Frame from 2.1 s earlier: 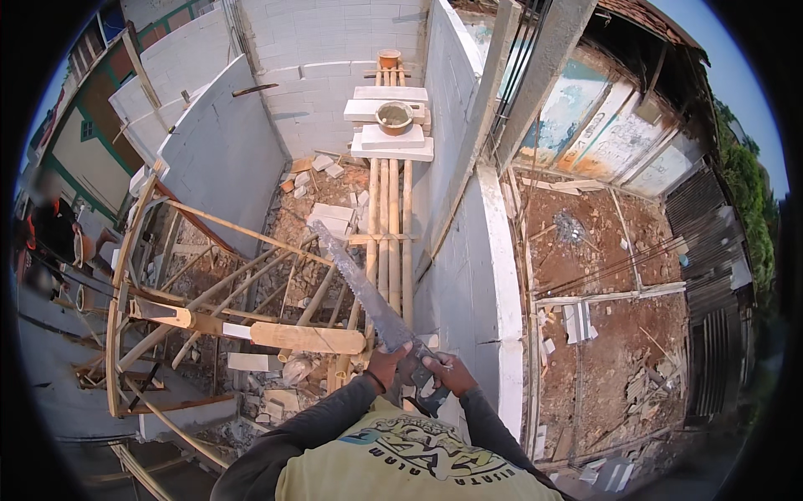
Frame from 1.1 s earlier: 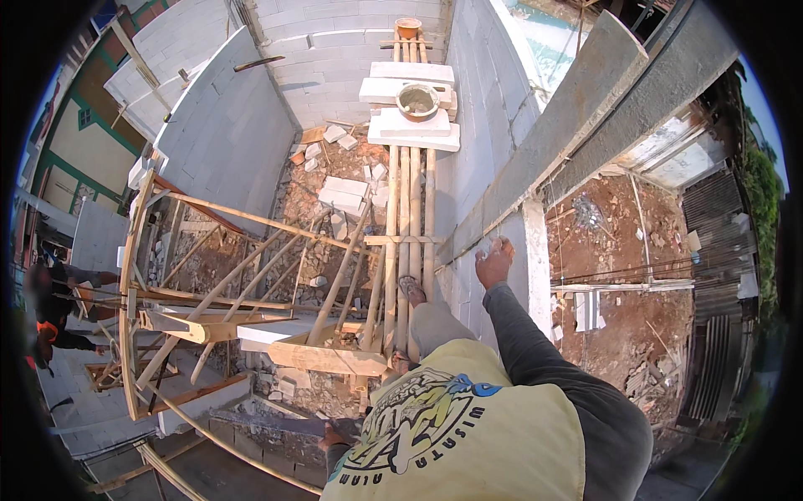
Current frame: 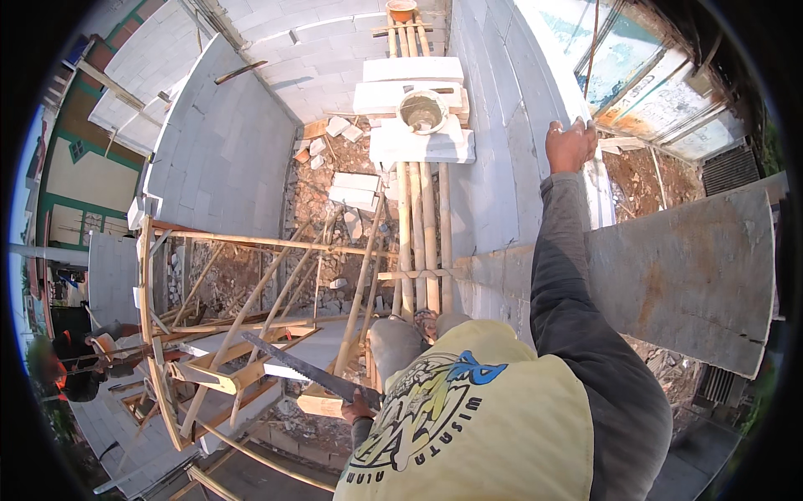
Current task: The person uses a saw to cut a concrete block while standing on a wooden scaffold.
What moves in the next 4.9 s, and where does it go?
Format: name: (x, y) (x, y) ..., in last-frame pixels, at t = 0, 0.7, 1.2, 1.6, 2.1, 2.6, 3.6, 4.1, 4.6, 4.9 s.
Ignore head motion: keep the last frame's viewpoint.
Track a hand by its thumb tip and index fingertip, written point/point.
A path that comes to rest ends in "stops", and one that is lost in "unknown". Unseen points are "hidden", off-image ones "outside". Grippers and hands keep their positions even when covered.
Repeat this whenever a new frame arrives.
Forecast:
hand saw with dark green handle: (314, 374) (326, 320) (314, 265) (303, 177) (335, 79) (495, 22) (547, 37) (539, 28) (516, 5) (516, 4)
left hand: (357, 389)/(348, 402) (368, 340)/(354, 353) (347, 282)/(338, 300) (338, 194)/(334, 201) (360, 90)/(361, 88) (352, 227)/(351, 233) (374, 274)/(372, 275) (363, 259)/(367, 263) (368, 181)/(369, 185) (365, 206)/(366, 210)
right hand: (557, 123)/(580, 119) (545, 96)/(563, 93) (538, 82)/(555, 80) (537, 61)/(551, 60) (404, 93)/(404, 91) (488, 41)/(480, 48) (558, 53)/(550, 52) (544, 39)/(538, 38) (520, 14)/(513, 14) (520, 13)/(514, 14)

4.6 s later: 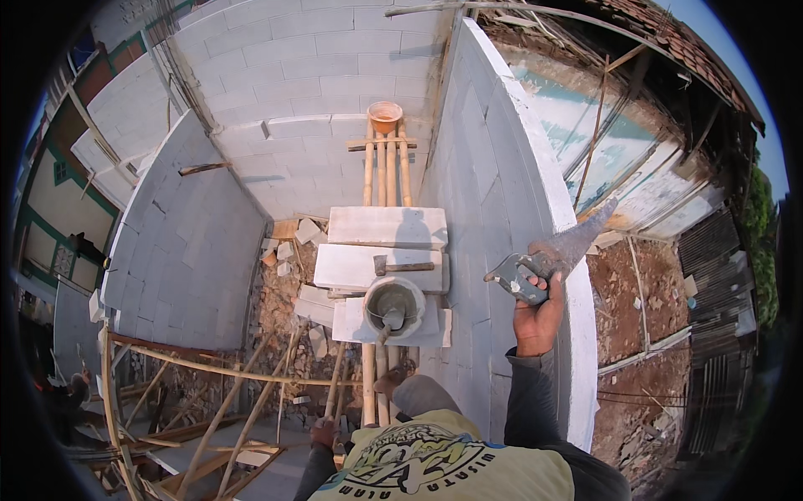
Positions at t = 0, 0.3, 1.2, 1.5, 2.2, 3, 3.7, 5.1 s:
hand saw with dark green handle: (558, 250) (559, 253) (566, 290) (538, 232) (551, 188) (551, 179) (578, 131) (559, 170)
left hand: (329, 416)/(331, 416) (327, 435)/(329, 436) (306, 421)/(312, 422) (309, 433)/(313, 432) (315, 425)/(315, 421) (302, 297)/(300, 298) (491, 74)/(487, 65) (491, 79)/(494, 78)
right hand: (560, 274)/(549, 269) (562, 277)/(551, 280) (560, 308)/(549, 304) (541, 249)/(530, 243) (556, 200)/(550, 198) (545, 203)/(535, 206) (568, 151)/(574, 144) (539, 178)/(557, 170)

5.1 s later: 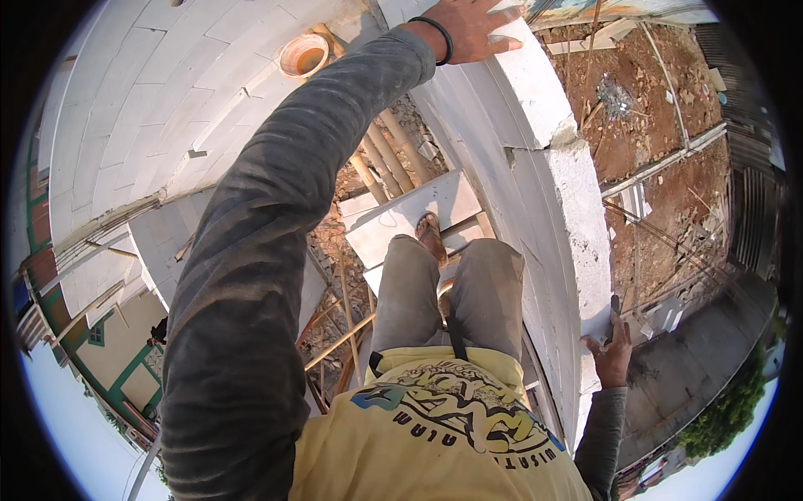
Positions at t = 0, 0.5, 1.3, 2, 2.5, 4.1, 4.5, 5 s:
hand saw with dark green handle: (615, 309) (625, 286) (666, 152) (559, 97) (559, 87) (540, 188) (537, 264) (567, 328)
left hand: (494, 54)/(492, 33) (506, 47)/(509, 11) (497, 53)/(514, 15) (477, 8)/outside (481, 7)/outside (463, 22)/outside (478, 7)/outside outside
right hand: (585, 342)/(612, 310) (621, 320)/(642, 298) (666, 224)/(656, 196) (452, 150)/(525, 137) (461, 128)/(515, 142) (445, 190)/(467, 228) (468, 280)/(459, 268) (513, 339)/(520, 324)

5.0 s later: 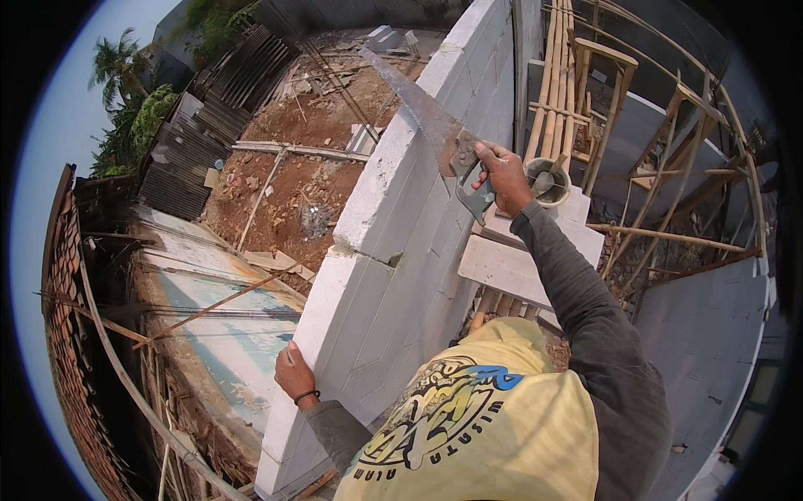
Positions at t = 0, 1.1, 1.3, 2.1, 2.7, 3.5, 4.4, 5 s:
hand saw with dark green handle: (434, 125) (465, 68) (472, 97) (438, 53) (455, 51) (447, 111) (434, 78) (437, 73)
left hand: (291, 344)/(293, 348) (316, 298)/(313, 302) (317, 297)/(313, 301) (318, 292)/(312, 296) (316, 292)/(313, 297) (321, 295)/(316, 301) (306, 321)/(302, 328) (302, 324)/(301, 334)
right hand: (480, 146)/(473, 150) (504, 68)/(505, 77) (525, 93)/(523, 101) (470, 46)/(473, 56) (491, 47)/(491, 56) (500, 108)/(500, 114) (468, 74)/(469, 81) (466, 70)/(470, 77)

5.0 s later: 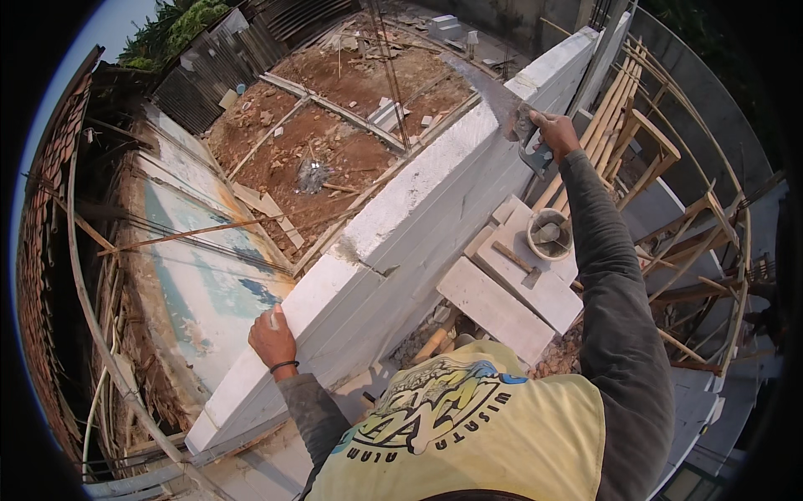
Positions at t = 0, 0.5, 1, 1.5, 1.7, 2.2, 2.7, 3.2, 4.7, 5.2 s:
hand saw with dark green handle: (501, 103) (525, 88) (495, 157) (481, 131) (469, 175) (457, 178) (456, 185) (469, 165) (465, 180) (450, 180)
right hand: (532, 113)/(531, 121) (555, 104)/(550, 107) (536, 182)/(532, 184) (517, 146)/(515, 154) (525, 175)/(519, 178) (512, 180)/(506, 181) (512, 191)/(507, 190) (524, 182)/(518, 186) (521, 195)/(515, 198) (506, 198)/(499, 198)

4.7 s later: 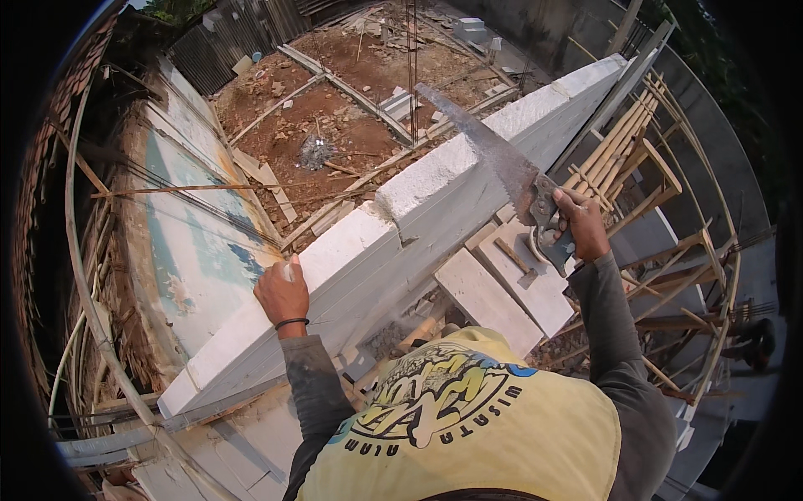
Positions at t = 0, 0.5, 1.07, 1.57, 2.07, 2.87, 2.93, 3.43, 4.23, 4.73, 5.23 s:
hand saw with dark green handle: (504, 163) (492, 160) (494, 132) (480, 139) (473, 129) (495, 148) (497, 142) (485, 156) (493, 169) (470, 179) (465, 209)
left hand: (293, 258)/(285, 269) (292, 259)/(283, 267) (283, 257)/(278, 261) (271, 265)/(267, 270) (277, 265)/(271, 272) (278, 267)/(271, 277) stops
right hand: (556, 186)/(546, 189) (541, 186)/(532, 186) (530, 147)/(520, 151) (516, 148)/(508, 153) (506, 141)/(501, 146) (536, 178)/(525, 184) (530, 169)/(520, 174) (524, 183)/(515, 188) (543, 199)/(531, 203) (523, 209)/(512, 213) (522, 217)/(513, 217)

